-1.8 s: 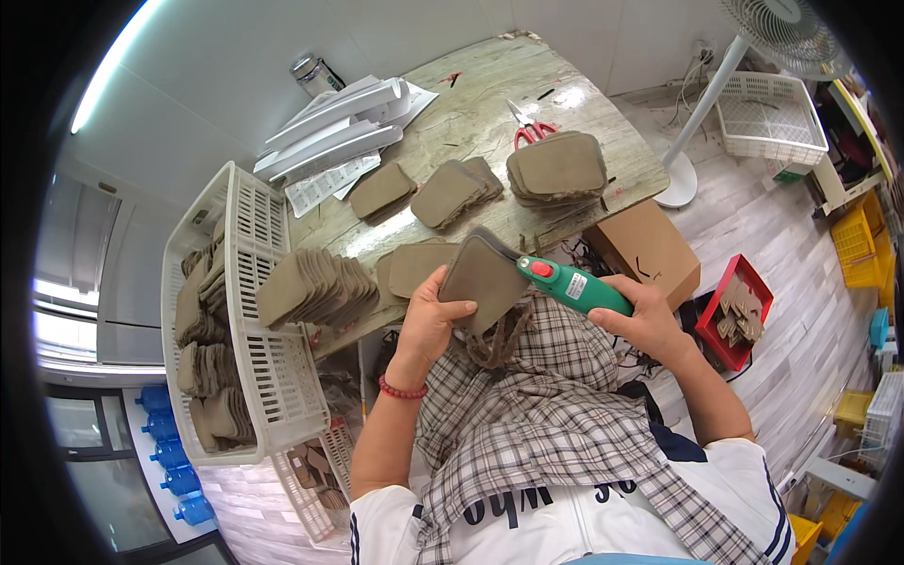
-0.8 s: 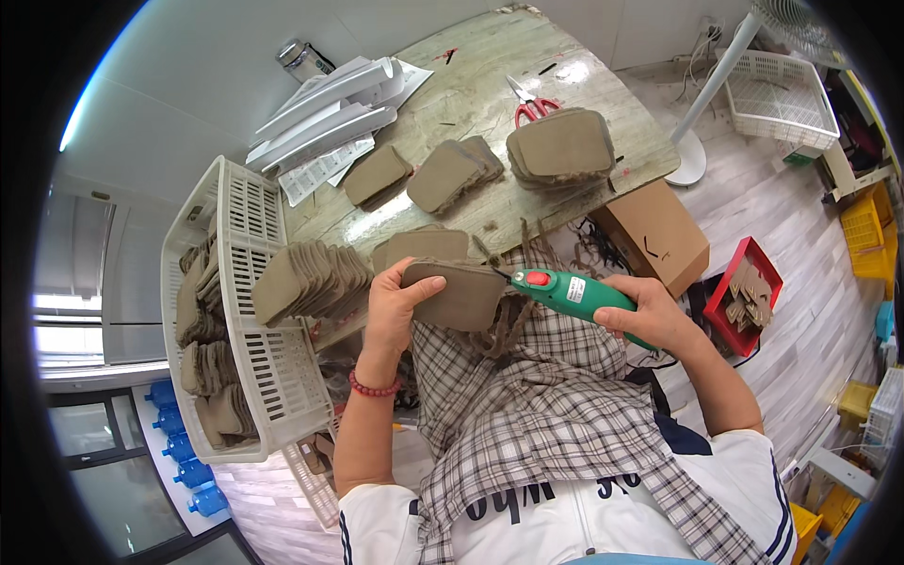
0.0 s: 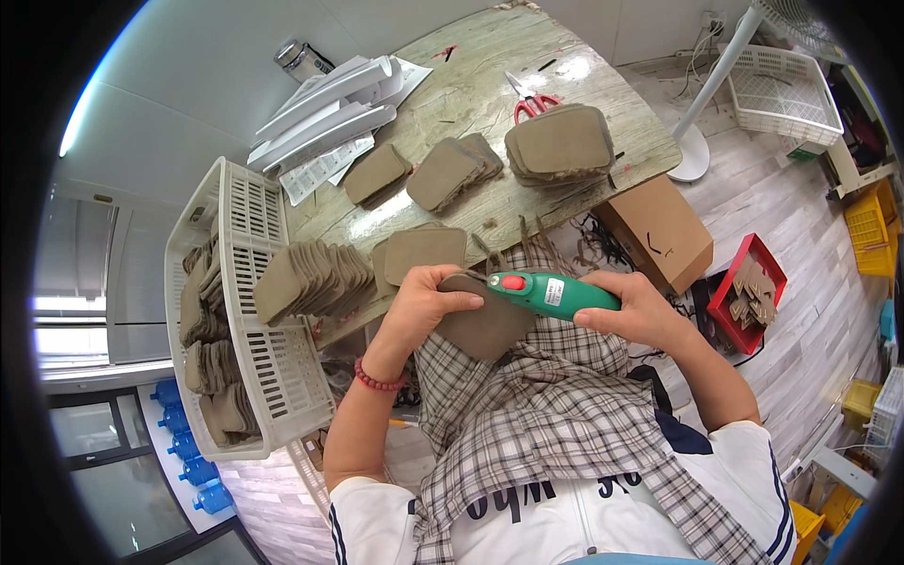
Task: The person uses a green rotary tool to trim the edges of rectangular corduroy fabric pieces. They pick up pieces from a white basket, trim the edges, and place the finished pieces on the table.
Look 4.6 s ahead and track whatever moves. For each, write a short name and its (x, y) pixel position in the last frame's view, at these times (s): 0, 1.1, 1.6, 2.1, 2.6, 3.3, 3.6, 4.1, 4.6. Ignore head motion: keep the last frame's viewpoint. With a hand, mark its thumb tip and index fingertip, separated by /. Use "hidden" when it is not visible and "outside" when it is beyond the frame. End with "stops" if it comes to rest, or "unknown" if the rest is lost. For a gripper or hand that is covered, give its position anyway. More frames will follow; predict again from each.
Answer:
green rotary trimming tool: (557, 295) (592, 276) (584, 282) (586, 272) (570, 244) (570, 269) (570, 263) (583, 265) (590, 297)
brown rectangular fabric piece: (484, 319) (385, 234) (368, 223) stops
brown rectangular fabric piece: (444, 174) (444, 174) (448, 167) (456, 145) (420, 178) (453, 219) (470, 230) (486, 259) (487, 292)
left hand: (478, 301)/(481, 287) (444, 238)/(419, 200) (436, 178)/(416, 147) (442, 161)/(432, 148) (428, 182)/(407, 166) (468, 227)/(444, 205) (489, 241)/(474, 218) (498, 272)/(493, 244) (480, 311)/(490, 277)
right hand: (578, 322)/(575, 297) (602, 296)/(602, 289) (596, 306)/(599, 291) (594, 298)/(597, 283) (577, 273)/(581, 260) (575, 298)/(582, 279) (576, 294)/(582, 277) (593, 291)/(593, 275) (605, 324)/(606, 294)

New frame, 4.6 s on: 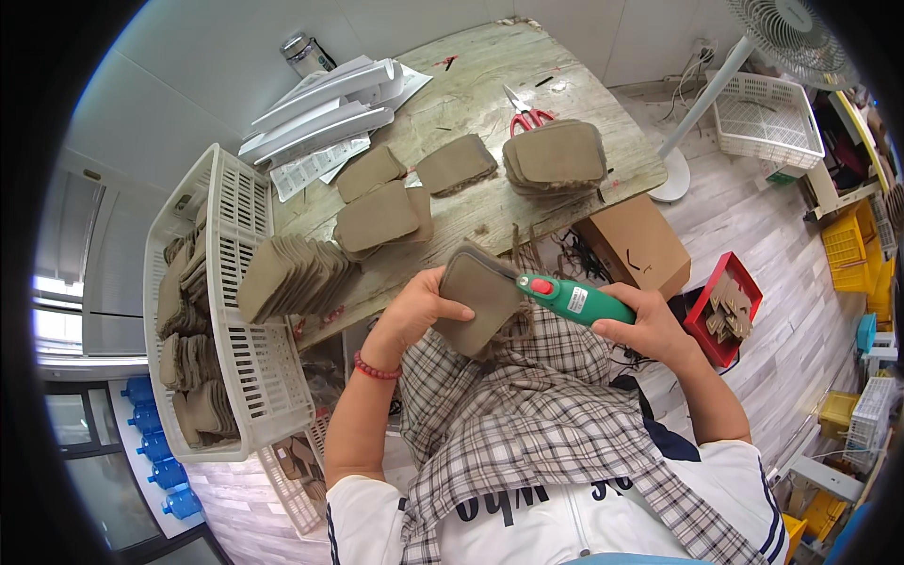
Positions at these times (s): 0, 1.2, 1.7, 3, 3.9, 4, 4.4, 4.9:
green rotary trimming tool: (581, 304) (571, 327) (551, 339) (566, 270) (576, 278) (574, 270) (551, 263) (551, 266)
brown rectangular fabric piece: (477, 297) (459, 335) (472, 363) (398, 254) (370, 216) stops
brown rectangular fabric piece: (455, 165) (455, 165) (455, 165) (455, 165) (448, 138) (422, 115) (414, 195) (430, 203)
left hand: (470, 315)/(481, 282) (463, 329)/(462, 318) (481, 358)/(483, 324) (388, 245)/(383, 224) (427, 158)/(413, 147) (420, 132)/(408, 124) (433, 207)/(406, 192) (456, 218)/(424, 202)
right hand: (595, 329)/(595, 301) (589, 344)/(583, 329) (573, 356)/(569, 334) (580, 287)/(576, 283) (587, 302)/(586, 291) (584, 292)/(583, 283) (558, 290)/(559, 275) (557, 295)/(561, 280)

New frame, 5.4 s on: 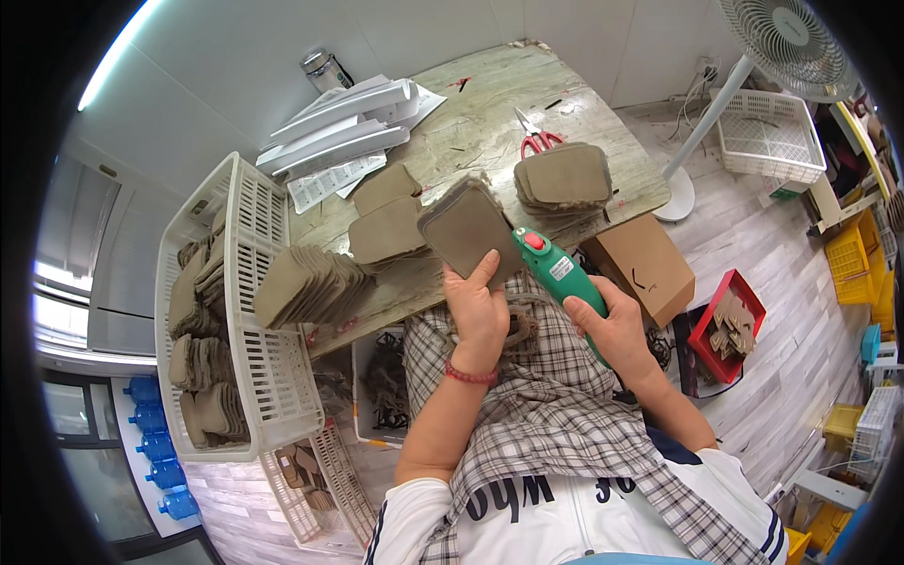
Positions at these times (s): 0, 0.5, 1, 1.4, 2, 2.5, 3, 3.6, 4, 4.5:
green rotary trimming tool: (562, 277) (573, 270) (593, 295) (589, 305) (578, 303) (579, 312) (577, 318) (566, 324) (558, 318) (571, 333)
brown rectangular fabric piece: (469, 233) (493, 257) (488, 273) (491, 291) (500, 312) (463, 300) (470, 312) (484, 326) (496, 341) (493, 333)
left hand: (495, 252)/(466, 231) (513, 278)/(493, 252) (484, 299)/(480, 256) (482, 316)/(487, 273) (486, 333)/(499, 299) (446, 287)/(443, 280) (456, 297)/(453, 288) (478, 311)/(477, 302) (494, 324)/(498, 313) (488, 315)/(492, 309)
right hand: (567, 302)/(573, 288) (579, 295)/(580, 283) (604, 317)/(602, 300) (601, 331)/(602, 305) (592, 325)/(587, 311) (593, 330)/(587, 323) (592, 337)/(586, 327) (582, 348)/(581, 324) (575, 341)/(571, 322) (587, 357)/(586, 330)

